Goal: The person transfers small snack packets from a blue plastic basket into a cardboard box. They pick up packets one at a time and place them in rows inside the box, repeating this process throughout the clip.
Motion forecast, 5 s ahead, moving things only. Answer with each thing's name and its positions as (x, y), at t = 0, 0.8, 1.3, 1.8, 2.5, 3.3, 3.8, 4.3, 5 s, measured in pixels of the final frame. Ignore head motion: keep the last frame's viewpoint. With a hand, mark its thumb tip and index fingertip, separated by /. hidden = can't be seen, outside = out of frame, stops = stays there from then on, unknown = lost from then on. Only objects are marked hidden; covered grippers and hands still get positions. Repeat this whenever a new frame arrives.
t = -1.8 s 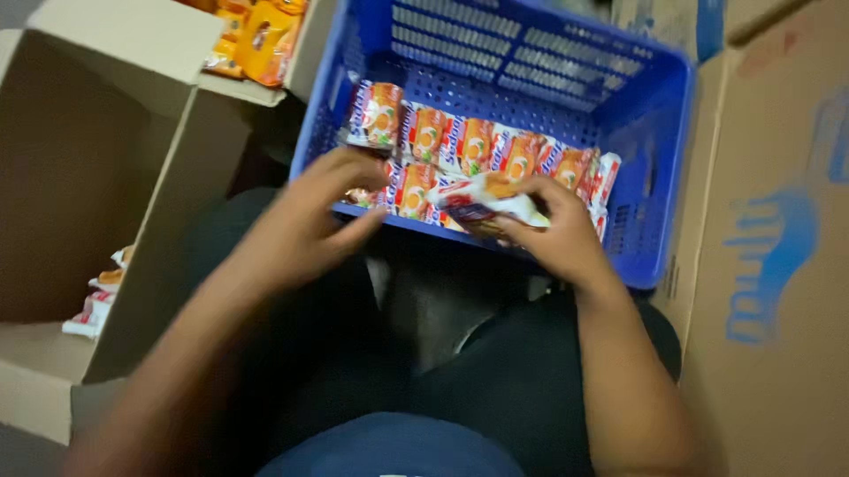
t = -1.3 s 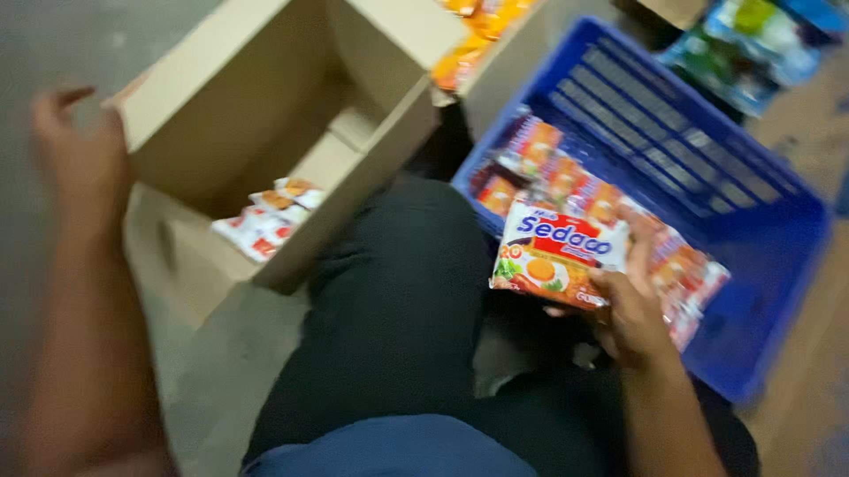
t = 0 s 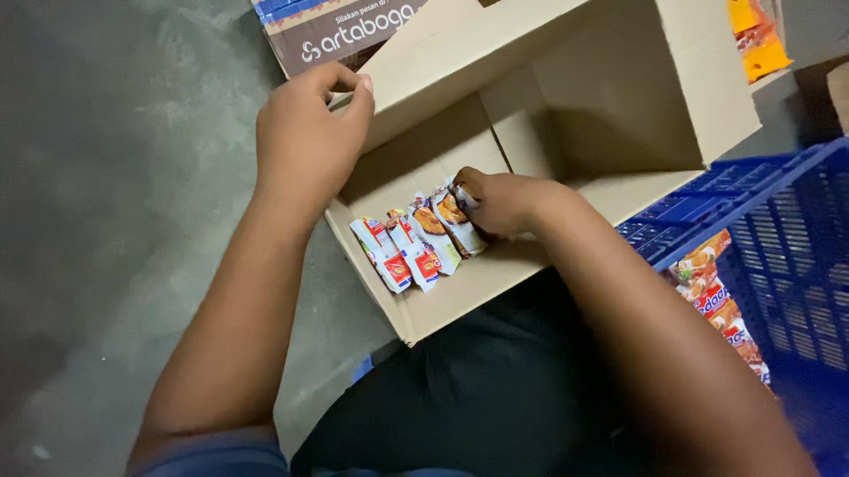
open cardboard box: (524, 152) (526, 140) (480, 148) (455, 146) (455, 146) (455, 146) (455, 146) (501, 144) (520, 155)
Sedaap noodle packet: (704, 246) (704, 246) (704, 246) (704, 246) (716, 254) outside (733, 424) (635, 184) (485, 180)
left hand: (363, 82)/(366, 103) (364, 82)/(364, 104) (404, 114)/(404, 125) (805, 409)/(788, 384) (699, 295)/(719, 241) outside (404, 100)/(399, 58) (361, 73)/(347, 115) (367, 71)/(345, 135)
right hand: (482, 214)/(461, 187) (505, 220)/(502, 189) (717, 437)/(690, 414) (751, 452)/(739, 427) (765, 433)/(751, 414) (841, 475)/(825, 429) (789, 465)/(789, 408) (650, 224)/(708, 168) (490, 201)/(482, 171)

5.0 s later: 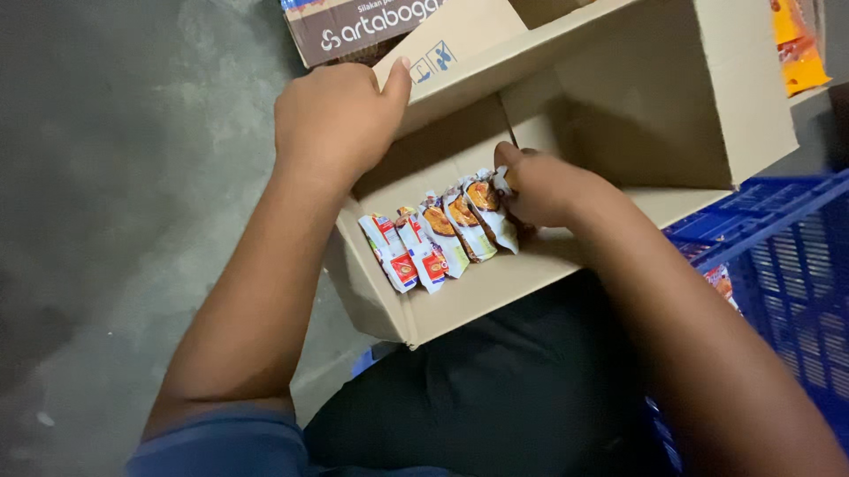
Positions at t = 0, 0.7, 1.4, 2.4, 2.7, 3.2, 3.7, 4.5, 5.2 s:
open cardboard box: (544, 159) (543, 158) (531, 158) (471, 113) stops
Sedaap noodle packet: (507, 183) (516, 185) (527, 178) stops
Sedaap noodle packet: hidden hidden hidden (699, 430) (699, 430) (699, 430) (728, 452) outside (778, 362)
left hand: (395, 66)/(369, 130) (395, 65)/(369, 123) (389, 68)/(370, 115) (714, 285)/(745, 268) (800, 468)/(798, 455) (717, 429)/(728, 419) (756, 445)/(758, 443) (436, 385)/(424, 382) (257, 316)/(259, 309)
right hand: (511, 204)/(504, 173) (526, 216)/(499, 141) (750, 332)/(733, 319) outside outside outside outside outside (808, 424)/outside

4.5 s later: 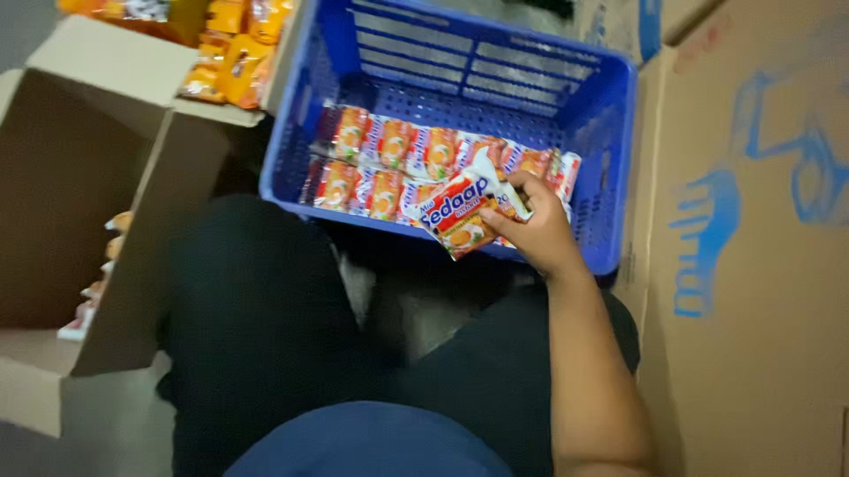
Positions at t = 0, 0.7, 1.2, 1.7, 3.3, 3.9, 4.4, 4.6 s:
open cardboard box: (100, 225) (100, 225) (100, 225) (194, 196) (120, 229) stops
Sedaap noodle packet: (467, 209) (242, 184) (1, 168) (139, 206) (151, 202) stops
left hand: (174, 399)/(162, 405) outside/(95, 472) outside outside (25, 191)/(23, 174) (486, 201)/(475, 205) (477, 209)/(467, 208) (493, 199)/(487, 202)
right hand: (480, 217)/(495, 190) (266, 201)/(274, 154) (58, 177)/outside (157, 206)/(144, 199) (497, 218)/(488, 205) (589, 178)/(584, 175) (599, 175)/(591, 168) (589, 181)/(582, 175)

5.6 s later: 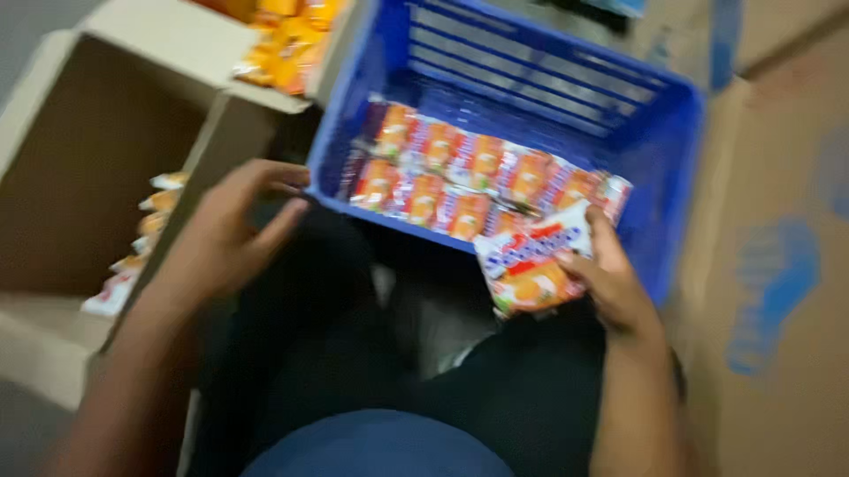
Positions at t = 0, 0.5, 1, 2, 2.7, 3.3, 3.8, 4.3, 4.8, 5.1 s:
open cardboard box: (113, 199) (174, 184) (222, 188) (243, 184) (240, 189) (151, 196) stops
Sedaap noodle packet: (535, 260) (360, 224) (60, 118) (167, 163) (176, 166) stops
left hand: (297, 208)/(303, 177) outside outside outside outside outside (445, 232)/(453, 223) (463, 209)/(466, 188) (469, 197)/(465, 192) (471, 199)/(467, 194)
right hand: (564, 256)/(583, 210) (359, 217)/(380, 160) (91, 137)/(31, 97) (194, 186)/(165, 146) (90, 107)/(90, 92) (426, 247)/(417, 239) (627, 216)/(620, 202) (659, 205)/(651, 196) (638, 209)/(629, 199) (633, 209)/(624, 198)

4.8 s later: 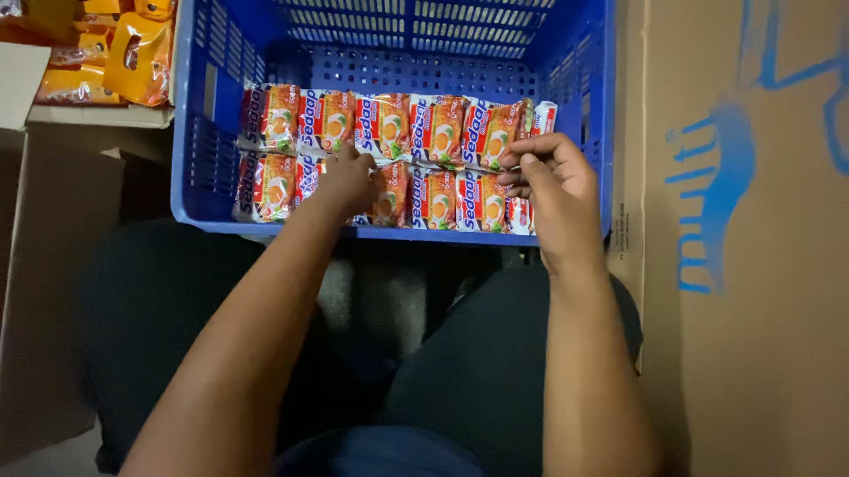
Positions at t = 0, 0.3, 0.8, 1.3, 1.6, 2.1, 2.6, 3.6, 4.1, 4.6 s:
open cardboard box: (53, 265) (53, 265) (53, 265) (53, 265) (53, 265) (101, 238) (126, 231) (113, 240) (115, 241) (110, 246)
Sedaap noodle packet: (382, 193) (385, 196) (410, 179) (392, 262) (371, 268) outside outside (42, 209) (28, 214) (62, 202)
left hand: (375, 174)/(371, 168) (377, 177)/(373, 171) (403, 191)/(398, 162) (330, 264)/(323, 217) outside outside outside outside outside outside
right hand: (526, 157)/(515, 146) (522, 156)/(511, 146) (504, 158)/(496, 145) (419, 261)/(416, 227) (390, 259)/(396, 227) outside outside (70, 243)/(37, 216) (55, 229)/(17, 209) (62, 213)/(62, 196)

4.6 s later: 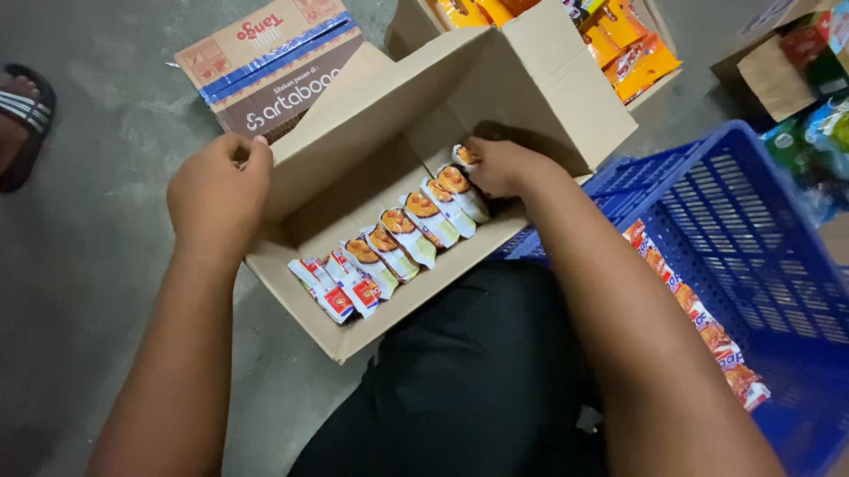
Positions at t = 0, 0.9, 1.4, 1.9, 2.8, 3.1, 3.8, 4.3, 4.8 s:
open cardboard box: (418, 186) (400, 171) (343, 145) (343, 145) (343, 145) (343, 145) (343, 145) (388, 165) (413, 186)
Sedaap noodle packet: (467, 158) (480, 172) stops
Sedaap noodle packet: hidden hidden (673, 360) (622, 320) (592, 300) (721, 370) (655, 432) (622, 198) (477, 128)
left hand: (262, 140)/(263, 162) (245, 147)/(252, 166) (446, 191)/(437, 180) (652, 339)/(633, 310) (616, 338)/(609, 292) (704, 381)/(727, 363) (622, 383)/(640, 354) (273, 108)/(275, 135) (280, 115)/(283, 135)
right hand: (476, 175)/(468, 152) (628, 304)/(603, 283) outside/(679, 464) outside/(817, 471) (781, 468)/(766, 440) (793, 467)/(809, 437) (690, 466)/(698, 409) (623, 247)/(676, 192) (495, 144)/(487, 116)

